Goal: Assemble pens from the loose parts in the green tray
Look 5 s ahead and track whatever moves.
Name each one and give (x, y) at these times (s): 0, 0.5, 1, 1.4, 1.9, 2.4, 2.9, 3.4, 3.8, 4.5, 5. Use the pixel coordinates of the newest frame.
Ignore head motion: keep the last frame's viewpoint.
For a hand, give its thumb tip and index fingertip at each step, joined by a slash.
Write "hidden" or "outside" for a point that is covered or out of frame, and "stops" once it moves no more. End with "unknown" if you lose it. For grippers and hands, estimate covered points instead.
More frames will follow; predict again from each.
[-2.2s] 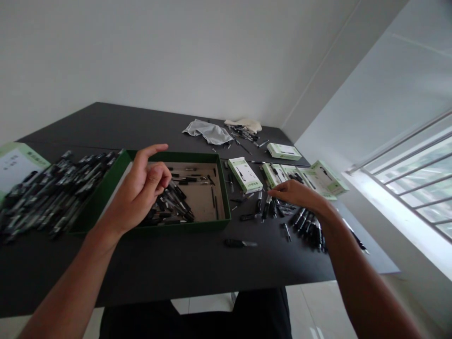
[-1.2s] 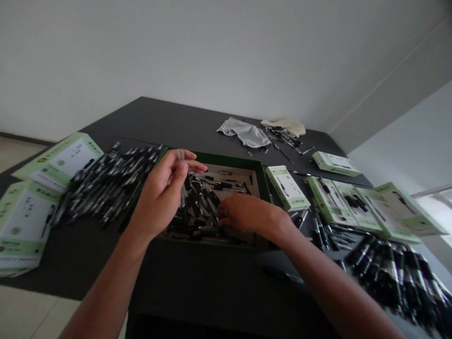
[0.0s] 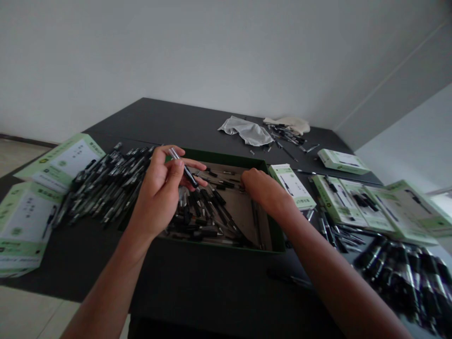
clear pen barrel with black grip: (184, 169) (180, 167) (159, 160) (172, 166) (197, 161) (200, 172) (205, 174) (286, 170) (316, 169) (331, 170) (309, 186)
left hand: (188, 156)/(184, 157) (183, 154)/(180, 154) (161, 147)/(160, 148) (179, 153)/(176, 155) (210, 175)/(210, 171) (210, 175)/(211, 168) (212, 175)/(199, 149) (198, 162)/(197, 146) (199, 162)/(199, 147) (189, 157)/(183, 139) (190, 157)/(184, 138)
right hand: (251, 181)/(244, 188) (228, 197)/(224, 190) (201, 178)/(196, 181) (203, 178)/(200, 179) (200, 147)/(196, 143) (205, 160)/(197, 143) (207, 160)/(202, 158) (300, 154)/(291, 152) (332, 153)/(319, 142) (339, 165)/(326, 150) (330, 171)/(318, 158)

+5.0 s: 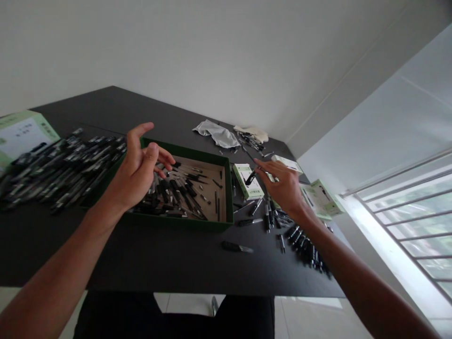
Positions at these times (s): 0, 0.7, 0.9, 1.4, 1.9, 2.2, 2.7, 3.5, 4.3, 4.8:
clear pen barrel with black grip: (253, 175) (263, 172) (265, 176) (277, 178) (271, 177) (268, 176) (284, 164) (290, 169) (265, 212) (245, 245)
left hand: (161, 142)/(157, 129) (163, 143)/(163, 132) (163, 145)/(164, 133) (163, 145)/(168, 135) (164, 145)/(170, 136) (163, 146)/(169, 137) (162, 145)/(170, 137) (161, 145)/(171, 138) (257, 275)/(271, 233) (253, 249)/(257, 250)
right hand: (264, 164)/(259, 155) (271, 163)/(268, 154) (273, 166)/(270, 157) (276, 175)/(269, 164) (276, 174)/(269, 164) (284, 169)/(277, 159) (284, 164)/(279, 157) (304, 157)/(301, 147) (257, 260)/(255, 256) (259, 199)/(265, 206)

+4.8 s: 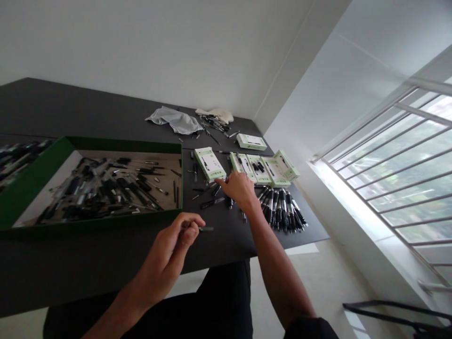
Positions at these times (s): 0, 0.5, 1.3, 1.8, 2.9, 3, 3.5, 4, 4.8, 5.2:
clear pen barrel with black grip: (186, 226) (172, 229) (165, 215) (179, 216) (137, 216) (137, 217) (138, 224) (143, 227) (151, 231) (153, 224)
clear pen barrel with black grip: (216, 190) (223, 188) (218, 188) (199, 194) (258, 168) (242, 177) (211, 195) (193, 213) hidden hidden
left hand: (194, 228)/(201, 227) (181, 226)/(188, 223) (192, 202)/(198, 172) (205, 209)/(208, 182) (159, 202)/(172, 175) (161, 201)/(173, 175) (165, 202)/(179, 177) (193, 205)/(208, 185) (176, 221)/(190, 216) (176, 212)/(191, 202)
right hand: (218, 179)/(227, 184) (219, 186)/(223, 189) (209, 199)/(216, 193) (199, 191)/(194, 167) (255, 168)/(259, 160) (244, 177)/(246, 167) (217, 182)/(224, 168) (192, 198)/(197, 181) (226, 193)/(232, 194) (224, 191)/(225, 190)

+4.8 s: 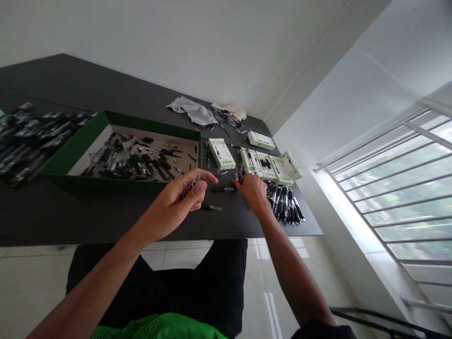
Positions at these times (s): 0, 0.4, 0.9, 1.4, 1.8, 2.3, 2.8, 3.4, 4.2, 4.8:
clear pen barrel with black grip: (188, 189) (186, 187) (200, 204) (201, 211) (211, 221) (175, 204) (166, 204) (166, 189) (192, 196) (210, 201)
clear pen barrel with black grip: hidden hidden hidden hidden (225, 214) (234, 200) (227, 198) stops
clear pen barrel with black grip: (237, 179) (240, 180) (230, 214) (234, 207) (236, 203) (238, 200) (233, 194) (236, 198) stops
thin pen refill: (219, 175) (219, 175) (219, 175) (219, 175) (219, 175) (219, 175) (219, 175) (217, 176) (242, 177) (217, 199)
left hand: (210, 183)/(216, 185) (207, 179)/(214, 176) (223, 198)/(229, 195) (222, 209)/(231, 193) (225, 219)/(230, 190) (197, 191)/(204, 181) (182, 193)/(185, 186) (171, 189)/(166, 193) (206, 193)/(211, 195) (213, 206)/(221, 203)
right hand: (235, 182)/(240, 184) (238, 176)/(237, 177) (213, 204)/(213, 214) (208, 217)/(208, 210) (218, 221)/(215, 214) (237, 208)/(236, 208) (233, 197)/(236, 201) (221, 174)/(219, 175) (241, 174)/(239, 175) (231, 199)/(228, 182)

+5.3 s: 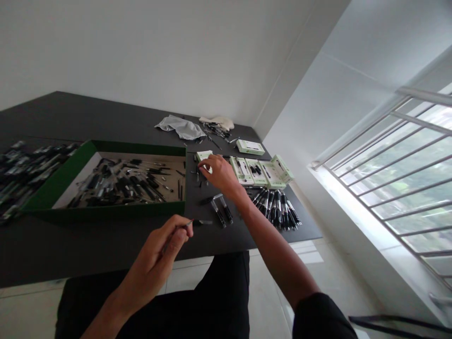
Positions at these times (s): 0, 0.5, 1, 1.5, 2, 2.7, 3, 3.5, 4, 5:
clear pen barrel with black grip: (185, 227) (166, 220) (186, 220) (190, 225) (187, 228) (182, 222) (178, 219) (181, 218) (165, 213) (190, 221)
thin pen refill: (192, 222) (176, 214) hidden hidden hidden hidden hidden hidden hidden hidden
small silver pen tip: hidden (191, 160) (198, 207) (202, 216) (195, 221) (188, 212) (184, 207) (185, 209) (170, 204) (203, 215)
pen cap with black clip: hidden hidden hidden hidden hidden hidden hidden hidden (255, 168) (219, 206)
left hand: (185, 229)/(189, 240) (167, 223)/(174, 236) (190, 220)/(189, 236) (193, 228)/(194, 240) (189, 231)/(190, 244) (186, 228)/(191, 231) (182, 226)/(187, 222) (182, 223)/(188, 225) (166, 222)/(173, 221) (186, 223)/(193, 218)
right hand: (203, 169)/(200, 169) (192, 166)/(192, 167) (203, 204)/(201, 207) (205, 212)/(203, 215) (195, 219)/(192, 221) (235, 226)/(229, 227) (198, 224)/(196, 216) (264, 181)/(254, 182) (251, 168)/(254, 165) (224, 206)/(219, 201)

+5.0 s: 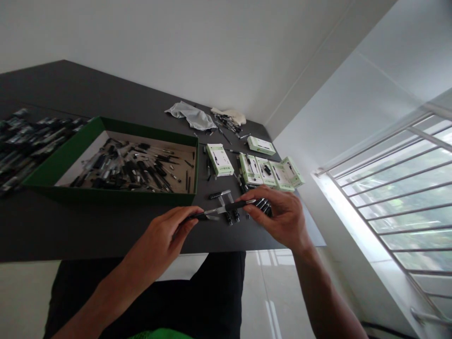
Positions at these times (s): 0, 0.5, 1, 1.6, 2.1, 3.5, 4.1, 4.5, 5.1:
clear pen barrel with black grip: (201, 216) (200, 219) (200, 223) (204, 226) (217, 236) (239, 239) (238, 231) (297, 214) (297, 212)
pen cap with black clip: (237, 204) (237, 206) (222, 217) (219, 222) hidden (251, 242) (235, 219) hidden hidden
left hand: (197, 218)/(203, 213) (197, 222)/(203, 216) (199, 226)/(206, 218) (198, 231)/(210, 223) (204, 236)/(218, 230) (228, 236)/(241, 233) (241, 236)/(247, 227) (225, 226)/(228, 205) (208, 219)/(219, 207)
right hand: (243, 205)/(238, 199) (243, 206)/(238, 202) (226, 219)/(222, 214) (212, 228)/(219, 227) (224, 231)/(232, 244) (245, 239)/(239, 263) (244, 246)/(241, 242) (296, 219)/(296, 219) (294, 215)/(294, 214)

